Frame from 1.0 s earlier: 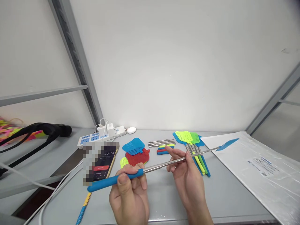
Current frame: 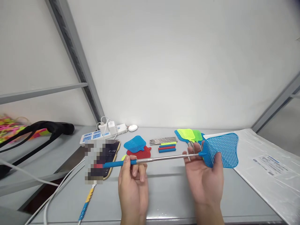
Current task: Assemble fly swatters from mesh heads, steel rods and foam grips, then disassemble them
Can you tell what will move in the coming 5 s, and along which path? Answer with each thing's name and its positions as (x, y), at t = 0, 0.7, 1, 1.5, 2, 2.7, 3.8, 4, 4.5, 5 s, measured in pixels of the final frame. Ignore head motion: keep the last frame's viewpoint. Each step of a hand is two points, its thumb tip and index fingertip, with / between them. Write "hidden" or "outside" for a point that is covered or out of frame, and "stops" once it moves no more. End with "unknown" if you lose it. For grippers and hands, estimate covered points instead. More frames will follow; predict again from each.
blue telescopic fly swatter: (177, 157) (195, 161) (200, 148) stops
blue foam grip: (167, 151) (167, 151) (167, 151) (167, 151) (167, 151) (170, 163) (159, 180) (157, 182) (159, 185) hidden
telescopic steel rod: hidden hidden hidden hidden hidden (160, 138) (185, 158) (175, 156) (167, 156) (160, 172)
left hand: (126, 156)/(132, 158) (150, 159)/(159, 164) (185, 172)/(186, 164) (159, 167)/(159, 159) (166, 169)/(166, 161) (168, 171)/(166, 165) (163, 178)/(164, 179) (165, 178)/(165, 186) (164, 179)/(167, 187) unknown
right hand: (217, 151)/(202, 143) (215, 156)/(201, 147) (191, 160)/(185, 151) (207, 153)/(204, 146) (190, 138)/(188, 135) (159, 137)/(159, 138) (181, 147)/(183, 151) (170, 146)/(169, 150) (156, 149)/(152, 154) (153, 160)/(148, 153)

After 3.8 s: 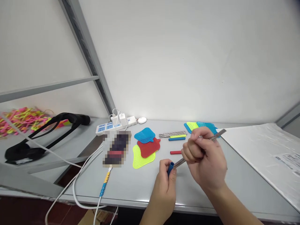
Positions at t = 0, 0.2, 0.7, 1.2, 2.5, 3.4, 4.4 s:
blue foam grip: (170, 169) (168, 170) (170, 173) hidden (168, 171) (161, 170) (143, 166)
telescopic steel rod: (199, 149) (188, 146) (178, 146) (172, 161) (169, 156) (160, 158) (149, 153)
red foam grip: (177, 153) (177, 153) (177, 153) (177, 153) (177, 153) (177, 153) (175, 142)
left hand: (173, 167)/(174, 168) (175, 168)/(175, 175) (175, 168)/(177, 175) unknown
right hand: (195, 137)/(197, 141) (182, 136)/(182, 139) (168, 138)/(164, 142) (165, 149)/(159, 142) (166, 141)/(171, 161) (164, 140)/(159, 141) (182, 142)/(181, 145)

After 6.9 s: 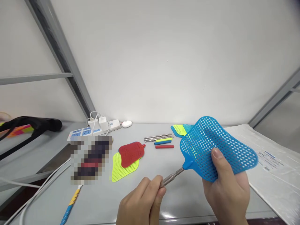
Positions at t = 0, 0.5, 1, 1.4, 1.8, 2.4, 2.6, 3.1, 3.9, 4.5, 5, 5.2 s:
blue foam grip: hidden hidden hidden (165, 201) hidden hidden hidden (106, 194) (47, 210) (81, 198) (42, 212) outside
telescopic steel rod: hidden hidden (173, 177) (173, 176) (167, 171) (154, 175) (162, 164) (177, 184) (178, 195) (208, 202) (199, 195) (188, 198)
blue mesh swatter head: (216, 149) (214, 147) (196, 143) (188, 139) (187, 138) (191, 152) (227, 137) (255, 182) outside outside outside outside
right hand: (212, 148)/(215, 135) (207, 148)/(208, 133) (190, 147)/(187, 145) (180, 149)/(175, 159) (175, 151)/(170, 157) (166, 161)/(160, 165) (200, 143)/(191, 146) (225, 173)/(216, 177) (244, 187)/(233, 195) (205, 187)/(192, 190) (230, 183)/(218, 187) (220, 188)/(207, 193)

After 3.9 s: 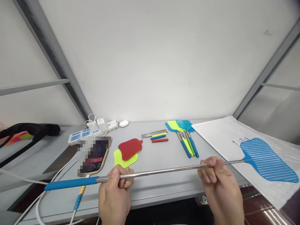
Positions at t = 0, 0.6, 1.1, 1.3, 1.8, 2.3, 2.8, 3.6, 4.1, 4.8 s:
blue foam grip: (72, 183) (94, 179) (65, 188) (52, 202) (63, 199) (117, 193) (113, 194) (103, 173) (81, 179) (122, 176)
telescopic steel rod: (169, 170) (190, 171) (184, 167) (177, 172) (182, 173) (186, 160) (176, 144) (183, 145) (170, 158) (167, 167)
blue mesh swatter head: (267, 160) outside (288, 167) (289, 171) outside (250, 141) (220, 116) (279, 127) (274, 147) (217, 160)
left hand: (117, 165)/(118, 185) (133, 161)/(134, 177) (100, 169)/(111, 183) (130, 169)/(137, 183) (131, 170)/(138, 182) (121, 187)/(122, 185) (115, 191)/(119, 184) (107, 168)/(113, 173) (90, 168)/(99, 175) (125, 169)/(133, 170)
right hand: (217, 159)/(210, 165) (189, 162)/(180, 166) (208, 157)/(200, 162) (200, 163)/(192, 168) (222, 164)/(214, 166) (202, 152)/(196, 145) (166, 145)/(162, 149) (179, 142)/(171, 150) (199, 147)/(190, 154) (193, 158)/(182, 160)

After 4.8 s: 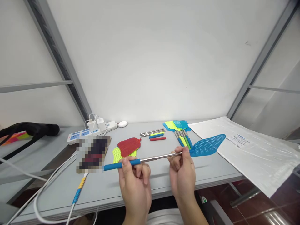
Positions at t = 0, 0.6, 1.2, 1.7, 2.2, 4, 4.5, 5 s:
blue foam grip: (122, 164) (110, 170) (112, 176) (132, 167) (122, 178) hidden hidden hidden
telescopic steel rod: (164, 156) (154, 160) (158, 161) (172, 156) (163, 162) hidden (186, 136) (186, 136)
blue mesh swatter head: (208, 146) (204, 148) (205, 146) (217, 143) (208, 147) hidden (182, 127) (182, 127)
left hand: (125, 158)/(133, 159) (113, 160)/(118, 166) (91, 176)/(114, 163) (105, 159)/(118, 157) (106, 160)/(117, 166) (138, 148)/(142, 150) (153, 152)/(156, 152) (157, 150)/(158, 142)
right hand: (188, 148)/(177, 150) (203, 146)/(204, 138) (204, 145)/(204, 138) (213, 144)/(213, 141) (192, 149)/(185, 146) unknown

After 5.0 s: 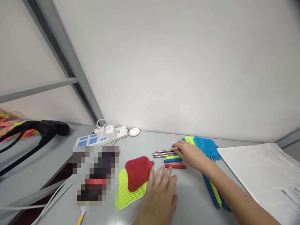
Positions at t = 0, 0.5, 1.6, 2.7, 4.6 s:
red foam grip: (176, 166) (181, 182) (170, 210) (165, 220) (163, 202)
telescopic steel rod: (165, 151) (163, 151) outside outside (164, 207)
left hand: (176, 193)/(178, 180) (174, 188)/(174, 181) outside/(176, 224) outside/(187, 224) (170, 210)/(169, 214)
right hand: (178, 149)/(173, 149) (168, 150)/(167, 152) (204, 224)/outside outside (171, 185)/(159, 188)

